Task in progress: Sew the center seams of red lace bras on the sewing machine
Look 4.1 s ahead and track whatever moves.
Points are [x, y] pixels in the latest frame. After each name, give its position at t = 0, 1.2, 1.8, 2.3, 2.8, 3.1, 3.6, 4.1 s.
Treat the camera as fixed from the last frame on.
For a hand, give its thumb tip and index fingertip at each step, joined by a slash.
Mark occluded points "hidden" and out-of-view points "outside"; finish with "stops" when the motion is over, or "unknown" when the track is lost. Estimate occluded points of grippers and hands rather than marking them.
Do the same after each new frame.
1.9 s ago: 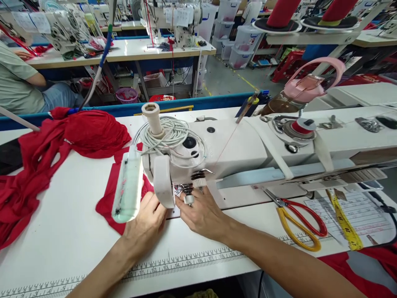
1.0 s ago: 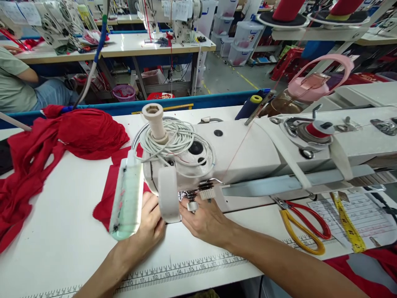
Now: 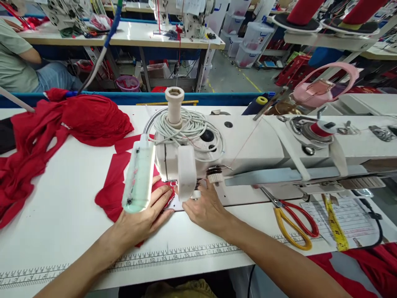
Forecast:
left hand: [169, 207]/[173, 188] [168, 201]/[170, 188] [169, 198]/[173, 186] [166, 200]/[171, 188] [169, 193]/[169, 194] [168, 193]/[167, 196] [167, 191]/[173, 187] [166, 193]/[173, 185]
right hand: [184, 196]/[188, 206] [186, 197]/[190, 207] [188, 195]/[190, 205] [189, 196]/[189, 205] [189, 193]/[187, 196] [199, 182]/[189, 179] [198, 184]/[190, 183] [193, 187]/[187, 187]

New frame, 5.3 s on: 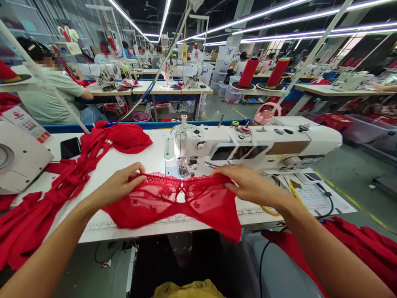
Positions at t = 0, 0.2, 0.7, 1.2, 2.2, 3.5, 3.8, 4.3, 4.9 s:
red lace bra: [177, 200] [181, 202] [184, 202] [180, 200] [180, 195] [180, 192] [181, 189] stops
left hand: [145, 177]/[141, 179] [156, 177]/[160, 173] [179, 207]/[180, 191] [180, 212]/[178, 192] [174, 198]/[178, 198] [178, 198]/[176, 177] [176, 193]/[173, 175] [180, 190]/[170, 189] [176, 185]/[179, 186]
right hand: [226, 183]/[211, 177] [210, 188]/[200, 179] [193, 201]/[187, 198] [185, 203]/[179, 206] [199, 210]/[192, 198] [189, 201]/[183, 179] [187, 200]/[184, 181] [182, 198]/[187, 193] [186, 185]/[181, 186]

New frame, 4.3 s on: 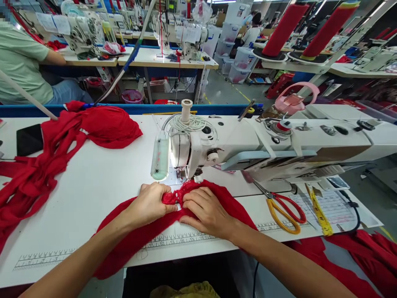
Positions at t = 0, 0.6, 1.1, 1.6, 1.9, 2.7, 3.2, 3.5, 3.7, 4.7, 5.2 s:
left hand: [176, 204]/[163, 204] [171, 199]/[175, 198] [167, 208]/[172, 197] [167, 208]/[173, 194] [171, 209]/[177, 194] [172, 209]/[179, 193] [184, 223]/[188, 206] [182, 221]/[189, 206] [180, 219]/[188, 205] [178, 210]/[181, 195] [178, 209]/[182, 194]
right hand: [179, 218]/[185, 210] [184, 201]/[177, 201] [179, 203]/[178, 194] [181, 202]/[178, 188] [184, 203]/[181, 187] [190, 195]/[185, 184] [183, 188]/[181, 189] [185, 182]/[182, 186] [191, 187]/[183, 186] [187, 202]/[185, 193] [187, 200]/[183, 191]

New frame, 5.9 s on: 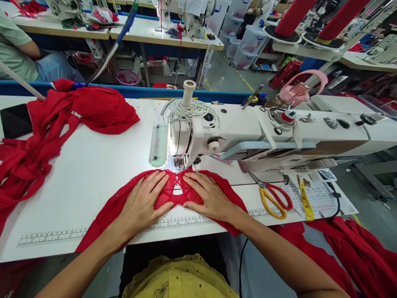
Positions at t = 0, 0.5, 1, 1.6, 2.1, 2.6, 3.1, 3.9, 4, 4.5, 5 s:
red lace bra: [177, 190] [177, 189] [176, 189] [178, 189] [177, 189] [177, 192] [173, 195] [176, 196] [176, 196] [181, 208] [183, 206]
left hand: [171, 201]/[169, 175] [171, 200]/[170, 175] [170, 201]/[168, 176] [170, 200]/[168, 174] [170, 201]/[167, 176] [155, 194]/[160, 183] [177, 223]/[176, 207] [109, 262]/[95, 262] unknown
right hand: [185, 204]/[181, 176] [184, 204]/[181, 176] [185, 204]/[181, 177] [184, 204]/[183, 176] [184, 205]/[182, 176] [189, 197]/[182, 191] [176, 207]/[174, 201] [235, 229]/[231, 218] [239, 240]/[246, 227] [259, 224]/[245, 209] [204, 215]/[190, 208]

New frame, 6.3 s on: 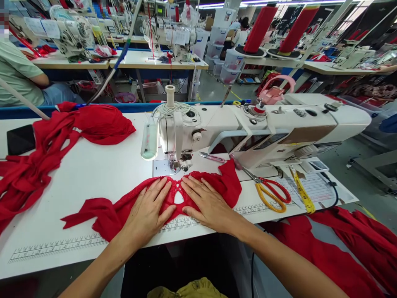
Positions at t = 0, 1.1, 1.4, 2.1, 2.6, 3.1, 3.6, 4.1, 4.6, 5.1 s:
left hand: [173, 204]/[172, 182] [172, 204]/[172, 181] [169, 204]/[175, 185] [168, 205]/[172, 186] [166, 193]/[169, 179] [167, 186]/[167, 189] [170, 194]/[174, 193] [169, 198]/[174, 188] [172, 202]/[168, 184] [171, 212]/[168, 184]

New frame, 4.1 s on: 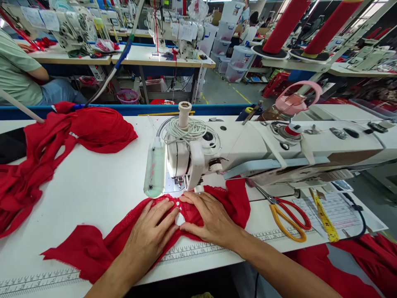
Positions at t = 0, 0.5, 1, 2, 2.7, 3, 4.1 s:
left hand: [173, 223]/[179, 210] [177, 227]/[173, 204] [176, 240]/[173, 204] [174, 242]/[173, 202] [174, 244]/[173, 204] [174, 244]/[172, 203] [173, 241]/[173, 203]
right hand: [181, 225]/[181, 196] [180, 238]/[180, 197] [186, 243]/[179, 198] stops

